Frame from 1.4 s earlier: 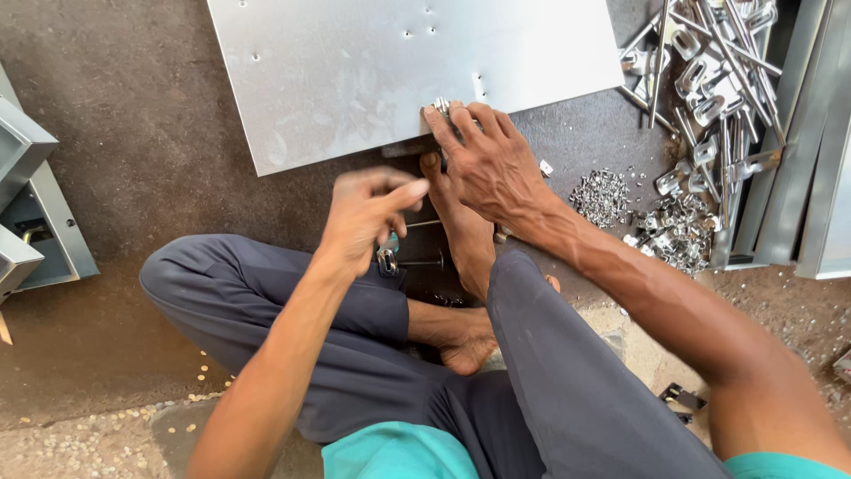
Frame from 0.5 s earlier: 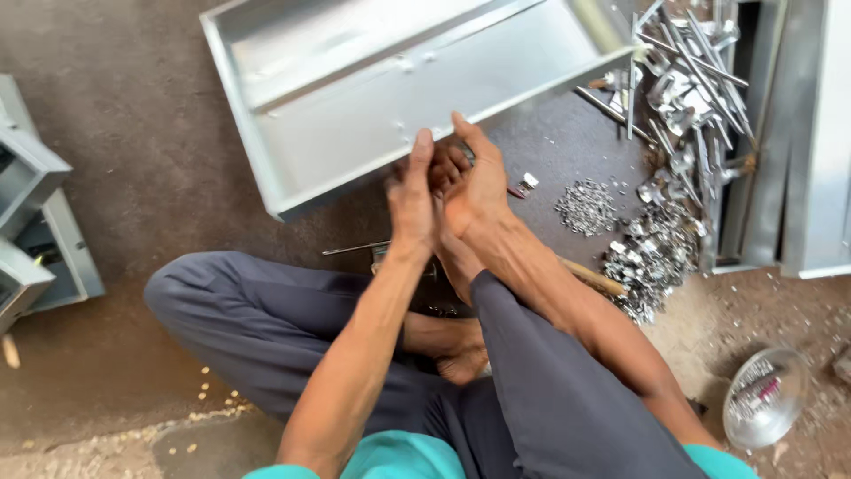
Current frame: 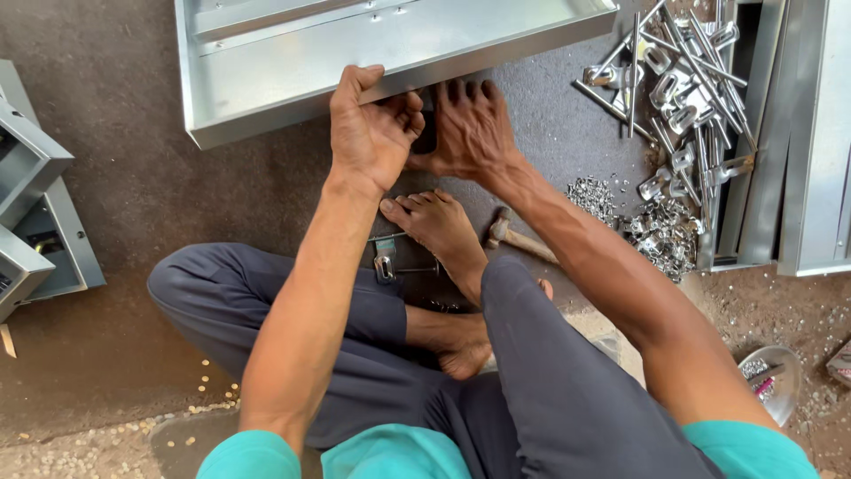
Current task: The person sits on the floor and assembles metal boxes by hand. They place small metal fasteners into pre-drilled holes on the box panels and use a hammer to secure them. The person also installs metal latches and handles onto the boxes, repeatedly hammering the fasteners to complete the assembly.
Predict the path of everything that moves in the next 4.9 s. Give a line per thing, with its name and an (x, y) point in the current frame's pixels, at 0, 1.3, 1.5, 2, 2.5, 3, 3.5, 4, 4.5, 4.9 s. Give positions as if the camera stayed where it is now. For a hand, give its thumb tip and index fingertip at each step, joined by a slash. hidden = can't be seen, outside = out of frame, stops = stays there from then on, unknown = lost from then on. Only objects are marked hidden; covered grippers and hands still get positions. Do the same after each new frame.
sheet metal door panel: (392, 40) (310, 104) (322, 96) (331, 102) (319, 61) (405, 46) (446, 55) (446, 28) (463, 47) (463, 47)
wooden-handled hammer: (524, 242) (508, 217) (460, 159) (514, 214) (506, 139) (517, 153) (614, 168) (502, 150) (563, 259) (577, 255)
iron anvil block: (425, 100) (426, 121) stops
small steel latch bracket: (526, 180) (526, 180) (526, 180) (526, 180) (526, 180) (526, 180) (526, 180) (526, 180) (529, 185) (398, 74)
left hand: (370, 69)/(390, 75) (385, 132)/(387, 122) (389, 129)/(383, 109) (391, 130)/(378, 112) (369, 137)/(358, 116) (422, 117)/(413, 102) (413, 116)/(381, 83) (404, 121)/(368, 87) (526, 201)/(537, 177) (412, 70)/(416, 65)
right hand: (411, 156)/(439, 82) (542, 269)/(546, 257) (501, 219)/(498, 220) (509, 224)/(521, 233) (524, 202)/(521, 215) (530, 218)/(525, 223) (409, 208)/(396, 187) (506, 202)/(515, 213) (574, 284)/(591, 280) (571, 193)/(579, 189)

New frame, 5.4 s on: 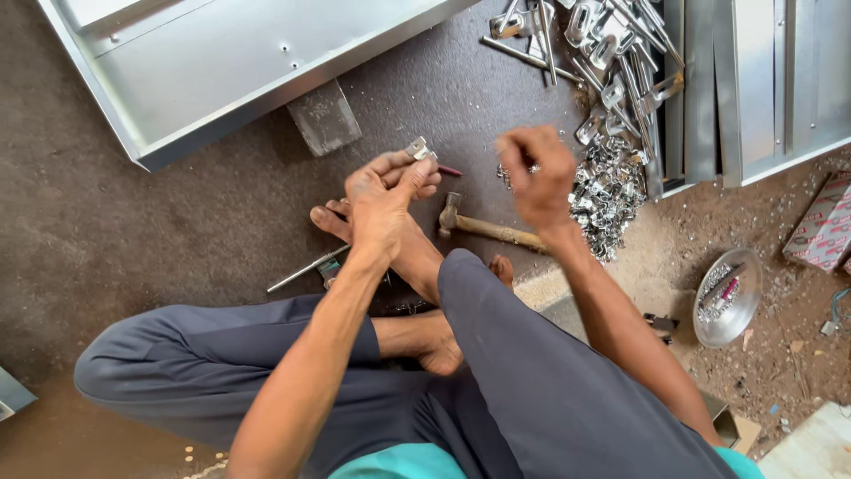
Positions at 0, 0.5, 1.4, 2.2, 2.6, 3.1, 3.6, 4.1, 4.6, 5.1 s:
sheet metal door panel: (233, 47) (233, 47) (233, 47) (163, 14) (142, 5) outside (279, 68) (304, 72) (302, 109) (313, 111)
wooden-handled hammer: (492, 230) (492, 230) (492, 230) (492, 230) (492, 230) (492, 230) (492, 230) (492, 230) (484, 241) (412, 253)
small steel latch bracket: (420, 150) (421, 151) (418, 170) outside outside outside hidden hidden hidden hidden
left hand: (426, 160)/(423, 148) (419, 170)/(425, 159) (410, 180)/(418, 162) unknown
right hand: (504, 139)/(508, 138) (437, 171)/(439, 155) (430, 176)/(427, 161) (327, 18)/outside outside outside (373, 95)/(372, 99) (420, 117)/(433, 98) (520, 240)/(542, 215) (482, 262)/(486, 253)

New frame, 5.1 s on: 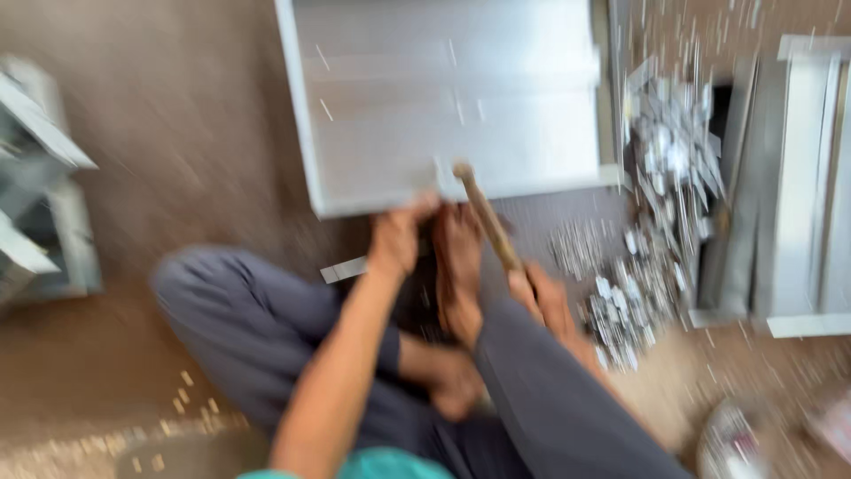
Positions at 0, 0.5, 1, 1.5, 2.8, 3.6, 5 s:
sheet metal door panel: (449, 87) (448, 86) outside (432, 15) (505, 25) (477, 30) (466, 68)
wooden-handled hammer: (489, 224) (474, 209) (445, 146) (468, 118) (565, 151) (565, 151) (716, 262)
left hand: (423, 200)/(425, 181) (421, 191)/(425, 179) (390, 126)/(384, 97) (413, 132)/(397, 108) (430, 4)/(440, 12) (345, 94)/(331, 79) (363, 97)/(335, 84)
right hand: (516, 274)/(517, 271) (489, 245)/(489, 248) (466, 189)/(466, 190) (493, 189)/(499, 202) (418, 73)/(431, 55) (451, 129)/(460, 94) (503, 214)/(512, 221)

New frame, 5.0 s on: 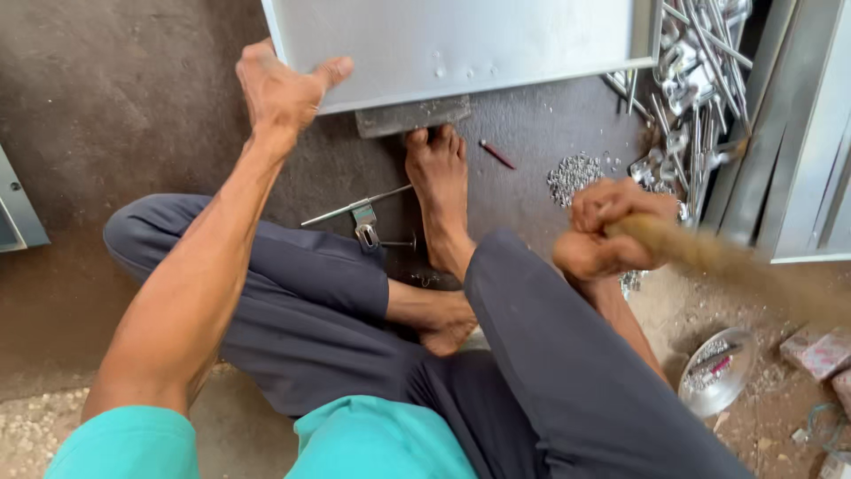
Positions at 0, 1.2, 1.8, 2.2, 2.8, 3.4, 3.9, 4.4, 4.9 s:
sheet metal door panel: (459, 40) (485, 48) (464, 73) stops
wooden-handled hammer: (711, 255) hidden (593, 197) stops
sliding latch bolt with hasp: (363, 214) (363, 214) (363, 214) (353, 210) (386, 210) (420, 128) (475, 52) (475, 52) (462, 38)
small U-shaped steel clamp: hidden (427, 266) (437, 258) (477, 181) (480, 170) (578, 48) (556, 50) (534, 52) (512, 55)
left hand: (346, 74)/(316, 59) (358, 138)/(363, 126) (422, 272)/(424, 265) (410, 233)/(407, 204) (423, 210)/(430, 192) (442, 138)/(464, 125) (608, 19)/outside (618, 13)/(632, 3) (473, 74)/(492, 31)
right hand: (497, 196)/(507, 203) (583, 189)/(565, 187) (509, 203)/(504, 205) (484, 192)/(478, 173) (494, 188)/(483, 167) (615, 142)/(624, 137) (588, 147)/(587, 141) (650, 135)/(648, 136) (520, 60)/(517, 43)

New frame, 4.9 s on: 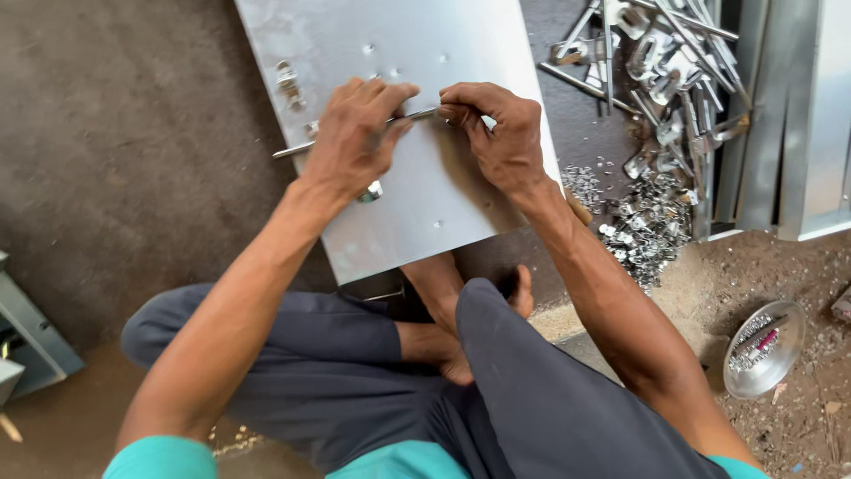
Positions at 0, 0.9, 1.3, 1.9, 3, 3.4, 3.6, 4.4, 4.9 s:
sheet metal door panel: (406, 106) (406, 106) (386, 101) (392, 100) (392, 100) (392, 100) (392, 100) (397, 93) (414, 60)
sliding latch bolt with hasp: (362, 138) (378, 132) (386, 86) (310, 83) (323, 66) (314, 80) (301, 86) (305, 88) (358, 51)
small U-shaped steel clamp: (439, 110) (446, 112) (409, 94) (352, 66) (363, 53) (362, 68) (360, 72) (364, 58) (411, 19)
left hand: (411, 128)/(417, 86) (449, 136)/(450, 109) (493, 71)/(497, 62) (360, 80)/(359, 56) (377, 67)/(360, 44) (368, 63)/(365, 50) (363, 61)/(363, 49) (305, 74)/(274, 42) (379, 167)/(333, 77)
right hand: (455, 106)/(446, 91) (483, 86)/(481, 79) (537, 99)/(537, 93) (448, 57)/(449, 56) (376, 12)/(385, 20) (386, 61)/(391, 62) (381, 72)/(378, 66) (384, 71)/(377, 38) (423, 41)/(416, 13)

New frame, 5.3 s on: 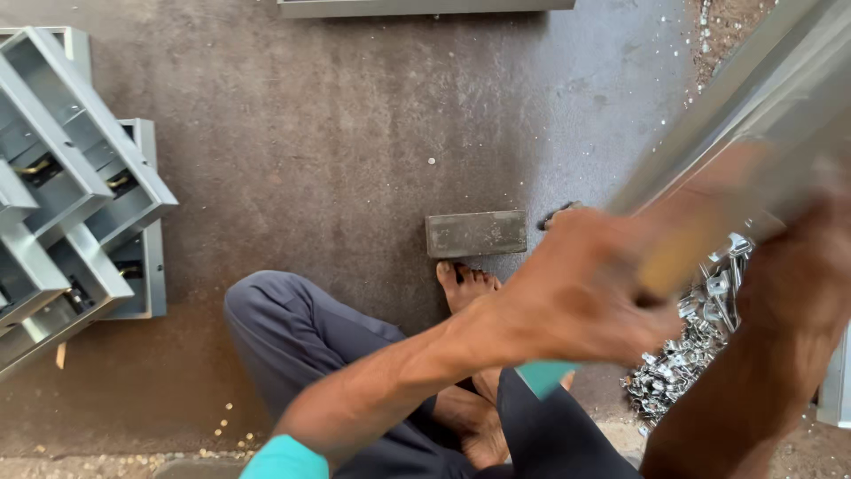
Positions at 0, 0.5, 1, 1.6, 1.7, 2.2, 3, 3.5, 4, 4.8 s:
sheet metal door panel: (731, 146) (510, 166) (483, 168) (431, 120) (443, 117) (459, 158) (458, 183) (463, 176) (458, 170) (493, 173)
wooden-handled hammer: (558, 217) (558, 217) (558, 217) (558, 217) (558, 217) (601, 269) (553, 254) (538, 200) (522, 217) (614, 195)
iron anvil block: (476, 233) hidden hidden (483, 206) (502, 196) hidden hidden hidden hidden hidden
sliding latch bolt with hasp: (538, 204) (525, 264) (517, 257) (447, 200) (456, 199) (482, 276) (496, 279) (492, 278) (490, 269) (518, 281)
left hand: (645, 287)/(704, 178) (452, 258)/(491, 233) (442, 205)/(463, 195) (393, 146)/(424, 133) (400, 136)/(432, 124) (461, 231)/(465, 216) (489, 228)/(476, 211) (490, 220)/(477, 206) (490, 219)/(478, 205) (507, 247)/(496, 230)
right hand: (738, 168)/(742, 135) (559, 216)/(536, 200) (534, 203)/(500, 192) (467, 224)/(510, 183) (470, 199)/(510, 175) (591, 273)/(619, 262) (574, 325)/(570, 314) (559, 272)/(558, 294) (556, 287)/(554, 301) (605, 251)/(625, 250)

